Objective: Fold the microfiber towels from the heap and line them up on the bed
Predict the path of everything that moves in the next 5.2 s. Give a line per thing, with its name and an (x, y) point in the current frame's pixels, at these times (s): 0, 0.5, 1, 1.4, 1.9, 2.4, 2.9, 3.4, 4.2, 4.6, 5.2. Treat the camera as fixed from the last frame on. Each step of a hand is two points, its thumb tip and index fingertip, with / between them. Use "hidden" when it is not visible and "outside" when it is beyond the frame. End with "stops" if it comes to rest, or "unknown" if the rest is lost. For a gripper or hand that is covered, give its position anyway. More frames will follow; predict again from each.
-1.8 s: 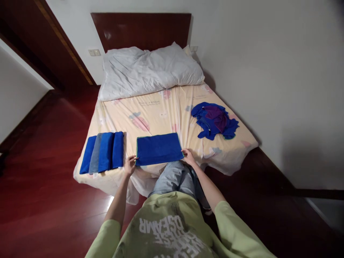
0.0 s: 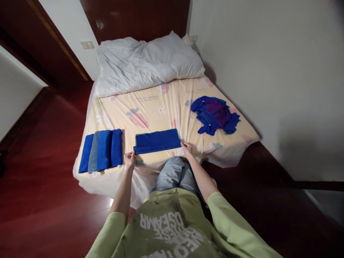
blue microfiber towel with green trim: (157, 141) (158, 141) (157, 141) (157, 146) (158, 150) (157, 149) (157, 149) (157, 149) (157, 148) (157, 148) (157, 145)
left hand: (134, 150)/(134, 153) (139, 156)/(140, 149) (139, 153)/(143, 146) (136, 160)/(142, 152) (134, 166)/(139, 157) (134, 161)/(135, 157) (134, 157)/(134, 157) (134, 157)/(132, 157) (138, 161)/(141, 152) (135, 160)/(139, 152) (136, 151)/(134, 149)
right hand: (181, 141)/(181, 144) (182, 147)/(181, 142) (178, 146)/(174, 142) (182, 152)/(175, 147) (183, 156)/(177, 149) (183, 153)/(179, 149) (182, 148)/(182, 149) (181, 148)/(182, 147) (179, 153)/(174, 146) (181, 151)/(175, 144) (178, 144)/(179, 141)

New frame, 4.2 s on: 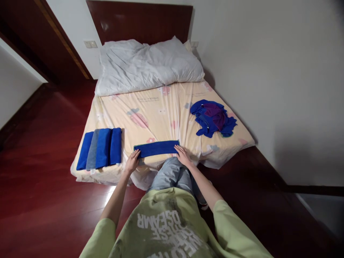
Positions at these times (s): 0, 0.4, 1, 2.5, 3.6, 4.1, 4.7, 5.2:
blue microfiber towel with green trim: (156, 148) (157, 148) (156, 145) (158, 144) (153, 145) (103, 157) (90, 156) (90, 153)
left hand: (136, 160)/(141, 151) (135, 159)/(138, 151) (135, 150)/(134, 148) (137, 147)/(134, 146) unknown
right hand: (178, 153)/(173, 147) (179, 152)/(174, 145) (177, 144)/(178, 142) (176, 140)/(179, 143) (168, 132)/(174, 130) (110, 127)/(113, 123) (122, 150)/(122, 145) (160, 174)/(157, 172)

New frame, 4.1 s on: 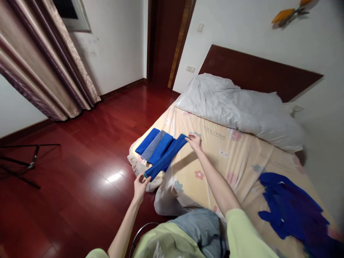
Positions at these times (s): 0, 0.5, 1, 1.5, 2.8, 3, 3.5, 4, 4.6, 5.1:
blue microfiber towel with green trim: (166, 157) (150, 145) (152, 142) (153, 141) (159, 144) (159, 144) (162, 147) stops
left hand: (151, 177)/(147, 174) (145, 160)/(141, 159) (145, 155)/(140, 154) (146, 151)/(141, 146) (165, 134)/(165, 132) (165, 135)/(165, 131) (203, 185)/(202, 183) (207, 184)/(203, 183) stops
right hand: (185, 137)/(187, 136) (177, 161)/(179, 156) (196, 215)/(193, 210) (196, 213)/(193, 207) (198, 212)/(194, 206) (199, 212)/(194, 207) (200, 216)/(195, 209) (200, 217)/(199, 210) (232, 225)/(232, 216) (297, 238)/(302, 234)

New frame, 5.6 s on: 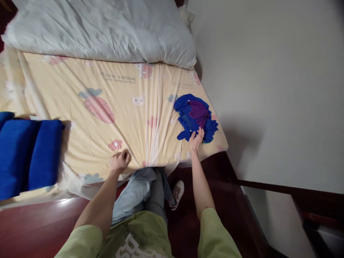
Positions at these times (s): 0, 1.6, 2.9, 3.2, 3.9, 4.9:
purple microfiber towel: (198, 114) (156, 164) (151, 193) (162, 188) (161, 218) outside
left hand: (127, 154)/(126, 156) (128, 234)/(133, 222) outside unknown
right hand: (195, 133)/(199, 127) (143, 224)/(139, 219) (165, 225)/(158, 223) (183, 211)/(181, 207) (192, 222)/(190, 226) outside

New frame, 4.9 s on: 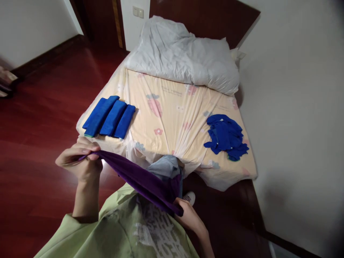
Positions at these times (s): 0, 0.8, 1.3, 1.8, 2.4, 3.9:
purple microfiber towel: (146, 183) (145, 178) (141, 177) (139, 172) (151, 168) (185, 145)
left hand: (99, 155)/(88, 156) (96, 143)/(87, 151) (95, 142)/(90, 148) (87, 142)/(83, 148) (100, 129)/(94, 128) (110, 96)/(111, 93)
right hand: (179, 212)/(176, 212) (189, 201)/(187, 200) (182, 205)/(180, 205) (179, 196)/(176, 193) (218, 185)/(219, 184) (280, 167)/(276, 164)

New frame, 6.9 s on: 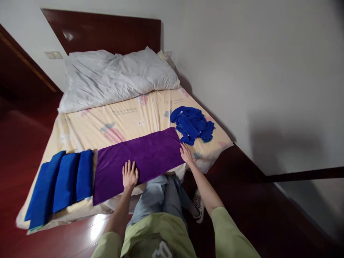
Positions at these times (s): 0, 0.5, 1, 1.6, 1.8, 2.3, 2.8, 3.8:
left hand: (137, 168)/(135, 160) (137, 169)/(136, 160) (137, 171)/(136, 162) (138, 171)/(136, 161) (138, 171)/(136, 161) (138, 170)/(136, 161) (132, 170)/(131, 162) (146, 215)/(150, 204)
right hand: (181, 148)/(180, 143) (187, 138)/(187, 136) (169, 136)/(170, 132) (175, 127)/(174, 127) (171, 128)/(172, 125) (162, 140)/(164, 134) (168, 151)/(171, 145) (155, 197)/(154, 193)

